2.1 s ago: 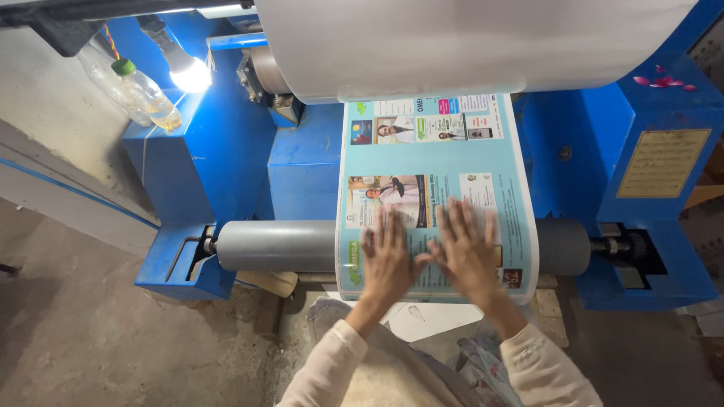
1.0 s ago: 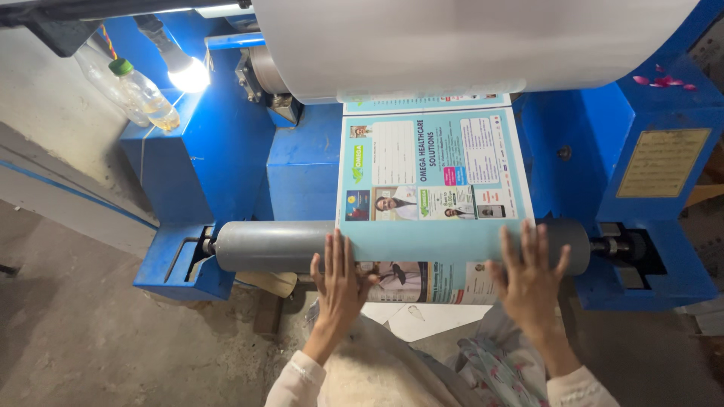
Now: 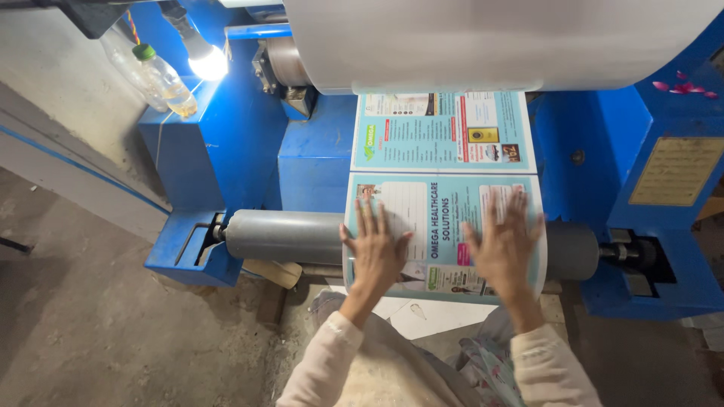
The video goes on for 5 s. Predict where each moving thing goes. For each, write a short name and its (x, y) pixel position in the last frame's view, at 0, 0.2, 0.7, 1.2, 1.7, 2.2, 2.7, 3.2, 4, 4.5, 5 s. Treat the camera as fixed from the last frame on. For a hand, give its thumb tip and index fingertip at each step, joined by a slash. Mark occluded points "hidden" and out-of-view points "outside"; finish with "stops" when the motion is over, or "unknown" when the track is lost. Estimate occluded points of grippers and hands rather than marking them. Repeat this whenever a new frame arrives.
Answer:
left hand: (407, 233)/(378, 205) (422, 247)/(401, 214) (415, 223)/(380, 193) (379, 242)/(344, 215) (430, 283)/(395, 237) (435, 256)/(401, 220) (392, 276)/(357, 244) (404, 283)/(366, 243) (396, 268)/(359, 233) (447, 277)/(415, 234) (403, 228)/(367, 201)
right hand: (465, 224)/(495, 188) (430, 250)/(452, 211) (474, 217)/(505, 183) (503, 227)/(536, 195) (443, 279)/(459, 239) (433, 251)/(451, 213) (501, 242)/(524, 212) (468, 277)/(477, 241) (494, 257)/(518, 223) (429, 279)/(445, 232) (471, 222)/(500, 190)

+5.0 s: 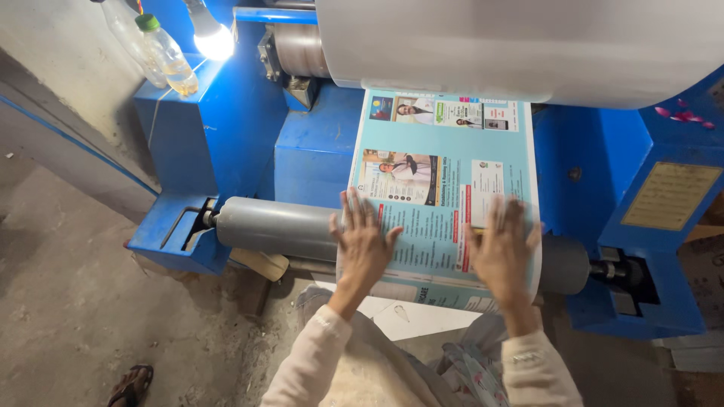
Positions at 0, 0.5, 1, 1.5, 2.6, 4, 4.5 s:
left hand: (399, 227)/(363, 197) (444, 210)/(416, 178) (433, 277)/(408, 236) (434, 272)/(407, 231) (394, 201)/(384, 175) (375, 216)/(353, 191) (421, 241)/(415, 210)
right hand: (467, 226)/(498, 196) (403, 316)/(409, 285) (423, 211)/(443, 177) (420, 280)/(426, 249) (429, 215)/(433, 186) (484, 226)/(500, 196) (428, 243)/(434, 209)

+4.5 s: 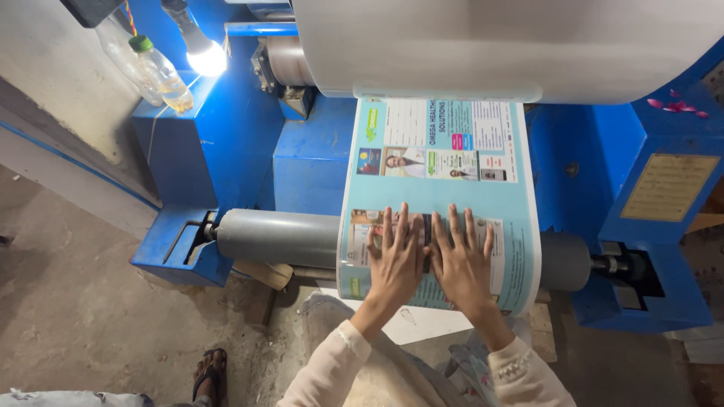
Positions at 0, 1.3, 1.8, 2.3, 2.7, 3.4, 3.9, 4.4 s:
left hand: (423, 248)/(416, 217) (427, 222)/(392, 195) (363, 231)/(329, 219) (421, 244)/(409, 220) (401, 222)/(378, 198) (419, 236)/(402, 206) (367, 224)/(341, 202) (420, 255)/(421, 226)
right hand: (430, 249)/(435, 215) (433, 228)/(457, 192) (505, 237)/(540, 217) (430, 258)/(440, 227) (464, 229)/(482, 203) (425, 243)/(431, 213) (496, 238)/(517, 212) (424, 256)/(429, 224)

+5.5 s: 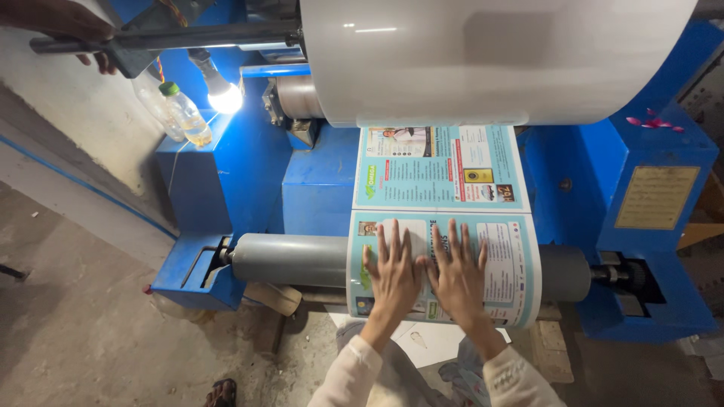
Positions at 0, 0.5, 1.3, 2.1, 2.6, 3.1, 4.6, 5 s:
laminated turquoise printed sheet: (442, 225) (428, 225) (425, 224) (441, 226) stops
left hand: (420, 256)/(404, 228) (358, 262)/(329, 243) (362, 230)/(327, 216) (413, 243)/(372, 220) (389, 291)/(364, 263) (425, 258)/(417, 230) (369, 240)/(341, 221) (421, 273)/(398, 244)
right hand: (424, 259)/(437, 225) (491, 262)/(521, 234) (473, 229)/(503, 202) (430, 244)/(458, 212) (459, 295)/(484, 264) (431, 261)/(432, 231) (487, 246)/(509, 221) (425, 276)/(445, 241)

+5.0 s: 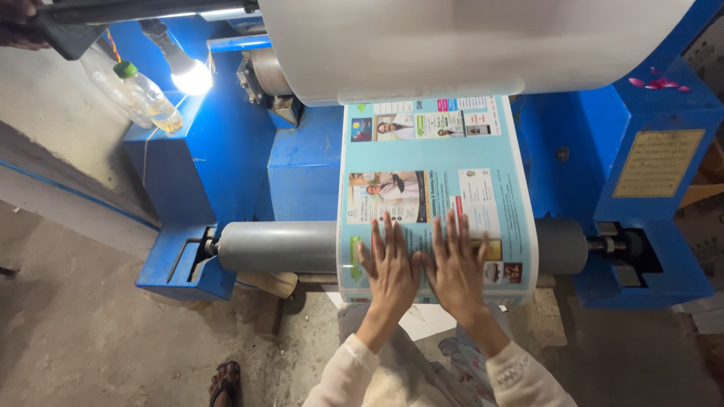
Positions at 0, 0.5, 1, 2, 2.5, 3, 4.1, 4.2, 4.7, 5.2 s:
left hand: (416, 252)/(391, 223) (379, 203)/(340, 185) (418, 251)/(407, 222) (384, 218)/(360, 194) (422, 272)/(414, 240) (415, 229)/(399, 201) (413, 227)/(405, 200) (401, 223)/(388, 196) (403, 274)/(384, 243) (419, 228)/(385, 200)
right hand: (421, 255)/(439, 217) (467, 203)/(502, 175) (426, 255)/(434, 221) (449, 223)/(458, 193) (434, 266)/(448, 228) (426, 225)/(446, 189) (427, 226)/(427, 198) (442, 221)/(448, 192) (448, 275)/(466, 240) (428, 232)/(444, 195)

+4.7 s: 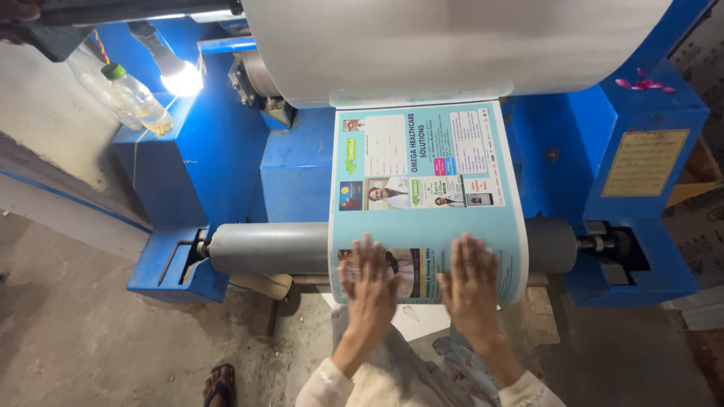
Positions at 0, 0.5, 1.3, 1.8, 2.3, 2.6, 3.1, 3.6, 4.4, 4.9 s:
left hand: (396, 273)/(376, 242) (411, 227)/(377, 199) (419, 278)/(409, 245) (404, 223)/(390, 197) (376, 256)/(350, 228) (416, 246)/(406, 217) (350, 228)/(322, 210) (411, 247)/(381, 221) (419, 218)/(385, 190) (422, 271)/(398, 242)
right hand: (440, 274)/(457, 239) (420, 231)/(436, 194) (439, 281)/(447, 249) (431, 223)/(437, 193) (463, 258)/(482, 226) (419, 246)/(425, 210) (481, 232)/(509, 201) (417, 246)/(440, 211) (438, 278)/(458, 247) (435, 265)/(449, 237)

